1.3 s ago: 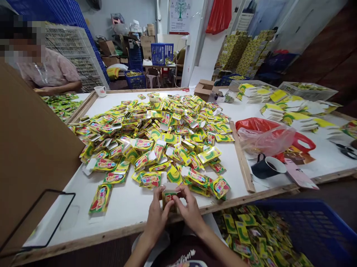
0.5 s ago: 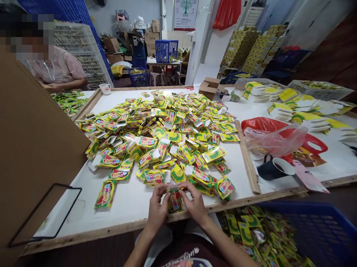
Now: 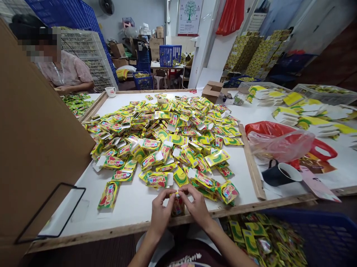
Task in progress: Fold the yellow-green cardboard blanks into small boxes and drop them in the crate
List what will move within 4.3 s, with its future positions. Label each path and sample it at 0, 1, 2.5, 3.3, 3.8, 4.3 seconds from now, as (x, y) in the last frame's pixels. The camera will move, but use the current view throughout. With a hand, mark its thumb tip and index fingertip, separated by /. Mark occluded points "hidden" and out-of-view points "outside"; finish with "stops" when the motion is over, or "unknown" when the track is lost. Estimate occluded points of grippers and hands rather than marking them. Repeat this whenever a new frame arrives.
yellow-green cardboard box: (157, 179) (161, 192) (168, 205) (166, 206) (167, 207) hidden
left hand: (175, 195)/(177, 192) (160, 193)/(161, 180) (165, 199)/(167, 193) (164, 196)/(165, 193) (163, 201)/(166, 197) (155, 184)/(160, 176)
right hand: (180, 192)/(179, 193) (203, 207)/(201, 210) (174, 198)/(171, 195) (169, 194)/(168, 194) (169, 198)/(167, 198) (263, 222)/(261, 223)

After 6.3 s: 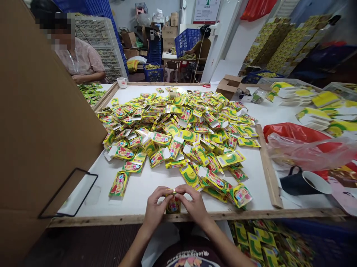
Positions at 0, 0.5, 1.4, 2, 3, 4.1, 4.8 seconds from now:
yellow-green cardboard box: (119, 184) (119, 186) (172, 194) (174, 201) (197, 202) hidden hidden
yellow-green cardboard box: (191, 177) (191, 177) (191, 177) (191, 177) (191, 177) (179, 199) (176, 200)
left hand: (172, 195)/(175, 194) (123, 189)/(111, 180) (167, 194)/(163, 181) (170, 191)/(171, 187) (171, 188)/(174, 183) (177, 194)/(178, 187) (174, 193)/(172, 194)
right hand: (176, 192)/(174, 192) (249, 221)/(252, 225) (176, 197)/(177, 184) (178, 189)/(176, 187) (202, 192)/(198, 192) (184, 191)/(183, 186) (179, 193)/(176, 190)

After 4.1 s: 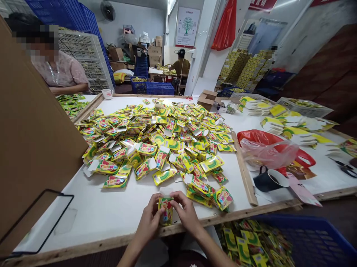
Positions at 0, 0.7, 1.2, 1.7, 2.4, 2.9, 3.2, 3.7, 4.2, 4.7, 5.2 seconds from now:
yellow-green cardboard box: (201, 185) (201, 185) (201, 185) (201, 185) (201, 185) (179, 191) (166, 205) (163, 212) (162, 212) (161, 214) hidden
left hand: (164, 205)/(164, 197) (161, 204)/(159, 206) (161, 199)/(161, 200) (161, 198)/(161, 200) (159, 204)/(160, 201) (164, 208)/(159, 198) (159, 204)/(156, 195) (158, 207)/(159, 201) (160, 204)/(161, 202) (159, 203)/(161, 202) (181, 186)/(179, 173)
right hand: (171, 200)/(170, 196) (165, 203)/(163, 201) (166, 197)/(165, 199) (167, 197)/(166, 199) (231, 199)/(230, 198) (176, 197)/(182, 181) (167, 209)/(172, 192) (169, 204)/(167, 198) (166, 200)/(164, 202) (163, 203)/(161, 202) (231, 200)/(230, 205)

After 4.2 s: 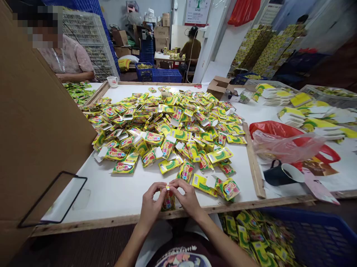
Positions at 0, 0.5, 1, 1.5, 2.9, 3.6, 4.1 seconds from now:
yellow-green cardboard box: (186, 171) (186, 171) (189, 172) (172, 188) (174, 197) hidden hidden
yellow-green cardboard box: (170, 165) (170, 165) (170, 165) (170, 165) (170, 165) (172, 162) (172, 192)
left hand: (166, 191)/(167, 189) (164, 190)/(167, 189) (186, 176)/(184, 163) (171, 194)/(167, 176) (171, 185)/(173, 186) (179, 172)/(178, 161) (169, 191)/(168, 180)
right hand: (171, 188)/(169, 189) (168, 190)/(166, 189) (239, 192)/(237, 196) (178, 188)/(180, 178) (176, 184)/(175, 186) (249, 204)/(250, 207) (179, 185)/(177, 180)

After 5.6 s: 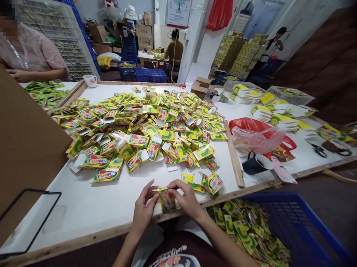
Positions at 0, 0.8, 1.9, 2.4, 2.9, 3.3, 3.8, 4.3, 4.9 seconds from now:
yellow-green cardboard box: (214, 183) (173, 193) (159, 202) (160, 201) hidden hidden hidden hidden hidden
yellow-green cardboard box: hidden (210, 184) (210, 184) (210, 184) (210, 183) (179, 186) (164, 200) stops
left hand: (156, 193)/(153, 182) (168, 192)/(163, 179) (158, 190)/(160, 189) (157, 194)/(160, 191) (160, 192)/(161, 190) (170, 197)/(165, 186) (160, 199)/(161, 188) (161, 197)/(163, 190) (162, 187)/(162, 187)
right hand: (174, 188)/(171, 189) (182, 186)/(168, 179) (162, 188)/(160, 190) (161, 191)/(159, 191) (215, 190)/(213, 174) (179, 192)/(185, 177) (170, 192)/(164, 191) (166, 192)/(164, 190) (165, 185)/(164, 187)

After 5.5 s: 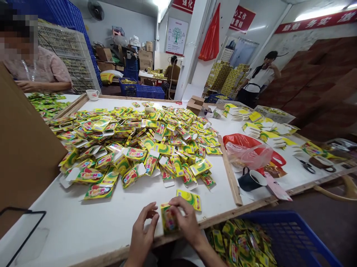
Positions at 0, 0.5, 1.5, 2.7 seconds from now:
yellow-green cardboard box: (189, 200) (187, 198) (162, 217) (165, 218)
right hand: (174, 204)/(172, 206) (192, 208)/(187, 190) (166, 202)/(163, 203) (170, 203)/(167, 204)

